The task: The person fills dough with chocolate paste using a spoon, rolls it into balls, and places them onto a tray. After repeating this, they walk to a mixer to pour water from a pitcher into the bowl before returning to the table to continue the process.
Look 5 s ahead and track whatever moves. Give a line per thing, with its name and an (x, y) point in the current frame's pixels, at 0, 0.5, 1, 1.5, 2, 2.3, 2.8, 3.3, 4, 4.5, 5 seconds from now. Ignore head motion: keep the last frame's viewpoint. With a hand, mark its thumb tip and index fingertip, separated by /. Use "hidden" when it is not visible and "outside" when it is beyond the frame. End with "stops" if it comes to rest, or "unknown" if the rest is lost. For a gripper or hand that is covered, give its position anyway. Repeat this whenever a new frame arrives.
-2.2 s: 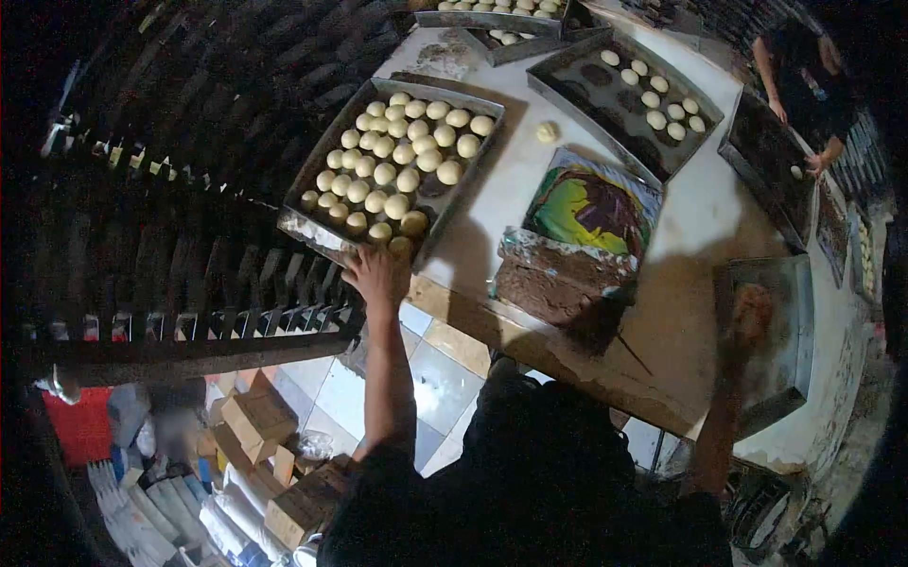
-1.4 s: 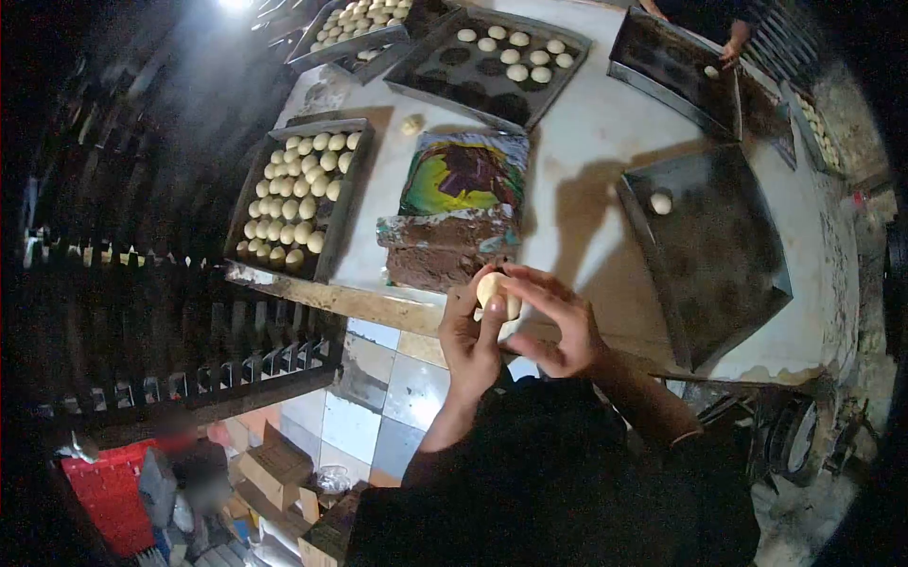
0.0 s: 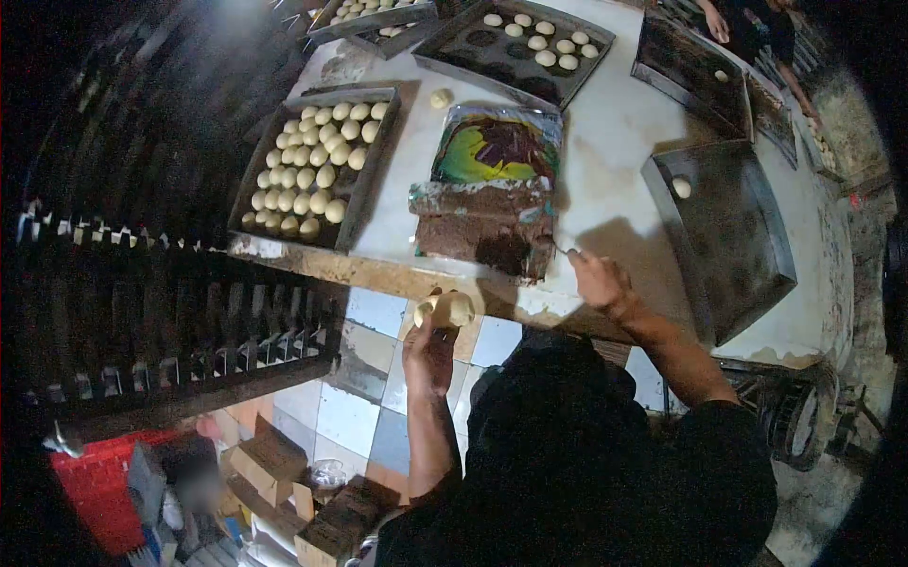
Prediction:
metal spoon: (559, 251) (558, 262) (559, 256) (576, 269) (576, 269) (576, 269) (576, 269) (576, 269) (576, 269) hidden hidden
pale dough ball: (445, 309) (492, 267) (481, 265) (369, 407) (373, 468) (488, 457) (701, 280) (715, 262) (705, 248) (699, 239) (699, 239)
pale dough ball: (335, 211) (335, 211) (335, 211) (335, 211) (335, 211) (335, 211) (335, 211) (335, 211) (335, 211) (456, 217) (620, 270)
left hand: (424, 316)/(438, 295) (480, 265)/(488, 258) (455, 264)/(477, 250) (364, 437)/(349, 381) (414, 478)/(363, 448) (476, 485)/(502, 431) (750, 291)/(730, 264) (708, 292)/(700, 276) (325, 229)/(313, 229) (459, 235)/(439, 205) (621, 278)/(602, 243)
right hand: (583, 267)/(574, 257) (581, 271)/(575, 270) (573, 268)/(573, 252) (383, 424)/(372, 409) (383, 500)/(372, 480) (512, 458)/(514, 430) (733, 296)/(724, 281) (722, 259)/(719, 243) (695, 217)/(702, 197) (546, 246)/(539, 232) (634, 272)/(634, 235)

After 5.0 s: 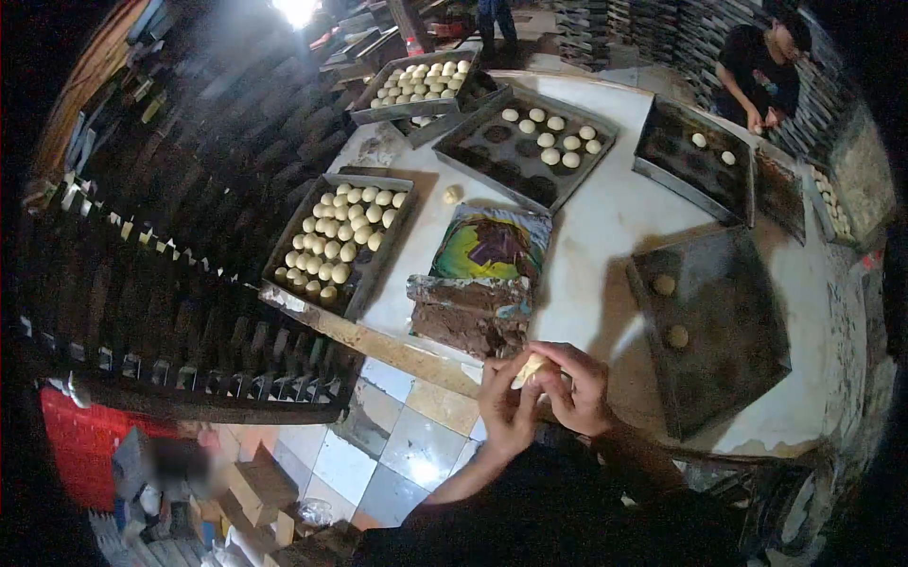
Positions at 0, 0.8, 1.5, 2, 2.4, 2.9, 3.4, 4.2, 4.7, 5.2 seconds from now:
metal spoon: hidden (524, 349) (525, 352) (530, 348) (542, 356) stops
pale dough ball: (532, 370) (428, 442) (447, 352) (450, 343) (366, 391) (324, 480) (463, 474) (668, 335) (697, 270) (700, 274)
left hand: (534, 376)/(522, 346) (405, 439)/(427, 437) (431, 350)/(444, 346) (428, 337)/(449, 329) (375, 419)/(350, 381) (344, 496)/(324, 473) (449, 493)/(470, 467) (665, 343)/(663, 341) (617, 326)/(614, 308) (352, 286)/(345, 280)
right hand: (540, 373)/(546, 342) (517, 374)/(521, 363) (539, 365)/(538, 362) (530, 361)/(529, 345) (371, 407)/(368, 390) (327, 503)/(320, 483) (478, 480)/(487, 463) (693, 327)/(697, 302) (700, 273)/(701, 261) (682, 277)/(692, 266)

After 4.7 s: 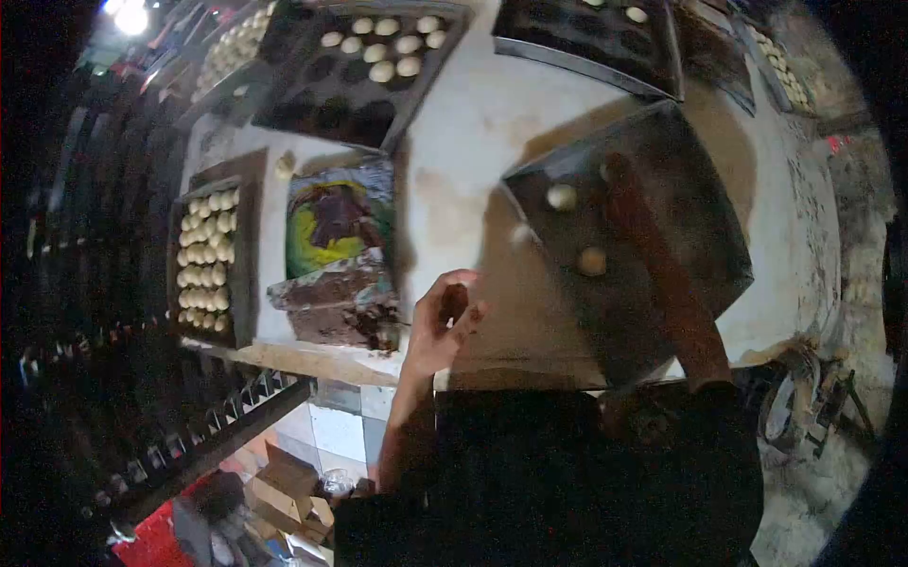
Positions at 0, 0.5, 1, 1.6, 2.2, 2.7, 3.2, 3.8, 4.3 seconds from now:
metal spoon: (404, 325) (404, 325) (404, 325) (404, 325) (404, 325) (397, 318) (372, 363) (434, 331) (434, 331)
pale dough ball: (221, 299) (221, 299) (241, 323) (391, 465) (348, 472) (296, 414) (353, 361) (285, 409) (300, 544)
left hand: (483, 306)/(475, 281) (225, 325)/(218, 321) (249, 331)/(233, 324) (392, 469)/(373, 435) (332, 473)/(348, 461) (276, 421)/(291, 394) (316, 361)/(336, 349) (298, 423)/(277, 392) (310, 546)/(289, 534)
right hand: (610, 182)/(611, 162) (569, 221)/(585, 199) (426, 338)/(426, 328) (391, 467)/(379, 441) (334, 448)/(335, 433) (426, 338)/(411, 322) (383, 366)/(373, 358) (293, 434)/(292, 406) (302, 546)/(294, 530)

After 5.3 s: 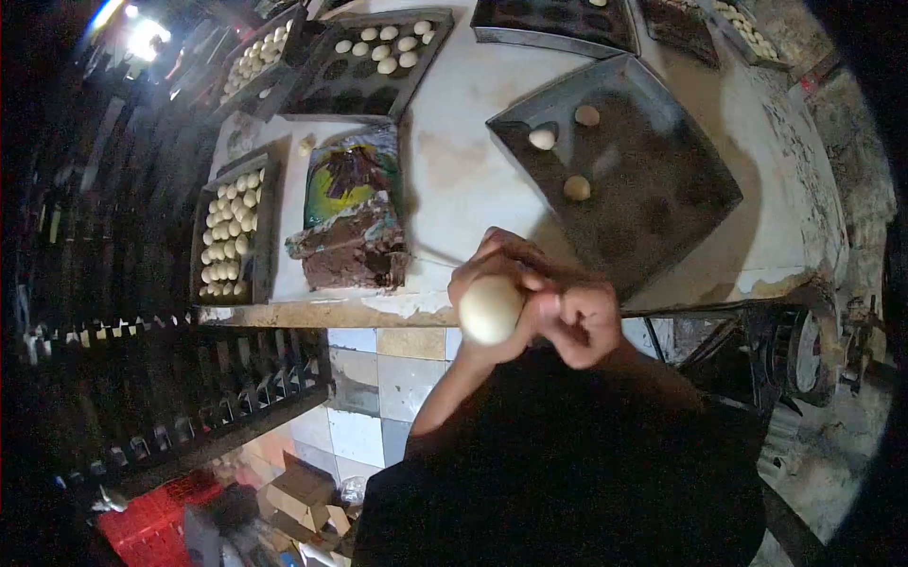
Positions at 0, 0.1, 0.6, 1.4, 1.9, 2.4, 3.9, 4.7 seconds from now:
metal spoon: (430, 258) (430, 258) (430, 258) (430, 258) (430, 258) (430, 258) (387, 265) (440, 253)
pale dough ball: (491, 308) (505, 267) (624, 168) (623, 162) stops
pale dough ball: hidden hidden hidden (238, 288) (364, 244) (366, 345) (339, 285) (261, 358)
left hand: (560, 298)/(532, 266) (561, 246)/(545, 250) (582, 251)/(577, 228) (245, 290)/(230, 291) (369, 265)/(319, 224) (374, 347)/(344, 305) (322, 294)/(339, 282) (288, 360)/(263, 344)
right hand: (536, 315)/(528, 300) (576, 269)/(566, 253) (618, 169)/(620, 160) (483, 180)/(497, 167) (382, 251)/(386, 234) (364, 327)/(366, 313) (392, 267)/(386, 266) (277, 367)/(271, 347)

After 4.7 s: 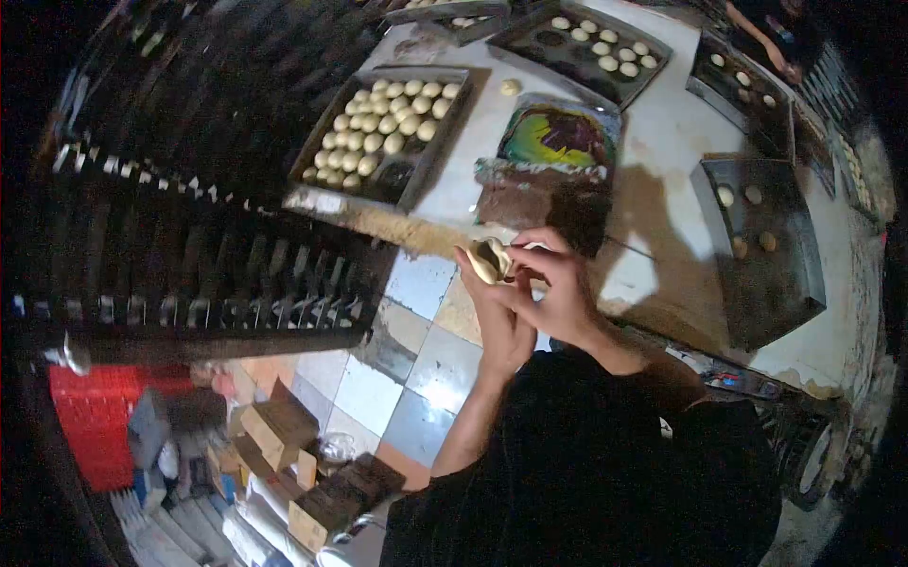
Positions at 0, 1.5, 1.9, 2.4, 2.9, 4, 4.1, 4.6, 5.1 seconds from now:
metal spoon: (627, 248) (627, 248) (627, 248) (627, 248) (627, 248) (627, 248) (627, 248) (614, 241) (596, 252)
pale dough ball: (488, 261) (739, 324) (725, 335) hidden hidden (750, 294) stops
pale dough ball: (352, 181) hidden hidden hidden (350, 182) (575, 318) (517, 345) (521, 322) (477, 259)
left hand: (514, 279)/(471, 248) (805, 336)/(796, 301) (743, 349)/(743, 328) (632, 242)/(627, 231) (355, 178)/(335, 173) (591, 317)/(576, 288) (528, 341)/(534, 322) (499, 319)/(524, 304) (455, 266)/(463, 250)
right hand: (506, 281)/(509, 254) (797, 332)/(793, 321) (767, 329)/(769, 313) (743, 313)/(749, 286) (725, 231)/(736, 214) (576, 297)/(574, 289) (527, 312)/(527, 300) (620, 250)/(620, 234) (617, 263)/(602, 249)

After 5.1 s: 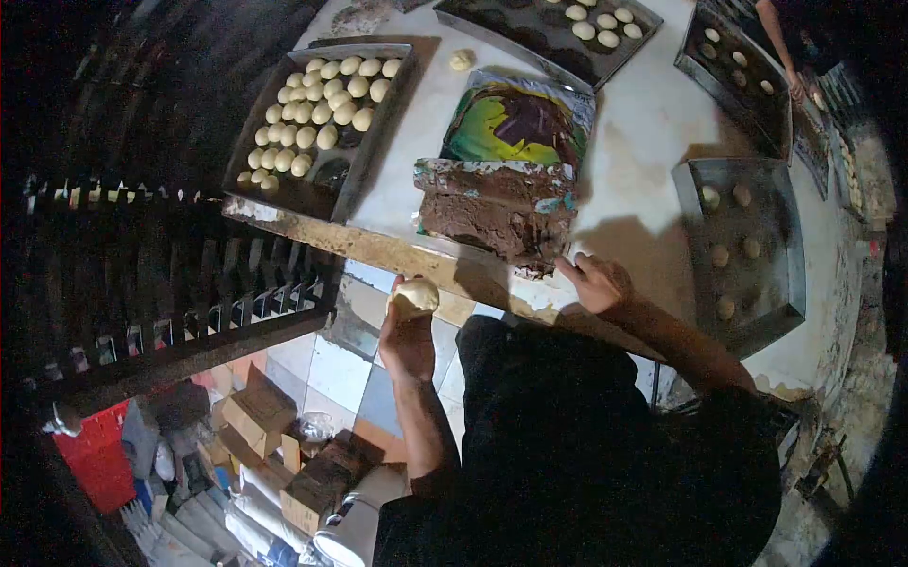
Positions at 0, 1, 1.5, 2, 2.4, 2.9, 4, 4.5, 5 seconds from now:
metal spoon: (556, 261) (594, 264) stops
pale dough ball: (416, 296) (485, 279) (360, 488) (446, 504) (710, 437) (750, 341) hidden (755, 305) (755, 305)
pale dough ball: (301, 164) (301, 164) (301, 164) (301, 164) hidden hidden (300, 165) (515, 205) (618, 352)
left hand: (391, 307)/(401, 280) (471, 290)/(468, 250) (360, 515)/(354, 481) (422, 521)/(446, 485) (718, 463)/(711, 415) (742, 334)/(743, 336) (299, 180)/(284, 177) (508, 229)/(474, 170) (630, 385)/(607, 323)
right hand: (579, 281)/(562, 264) (506, 310)/(508, 277) (374, 500)/(369, 482) (463, 517)/(464, 509) (699, 454)/(722, 449) (769, 367)/(778, 348) (733, 265)/(741, 254) (596, 247)/(582, 229) (636, 362)/(642, 326)

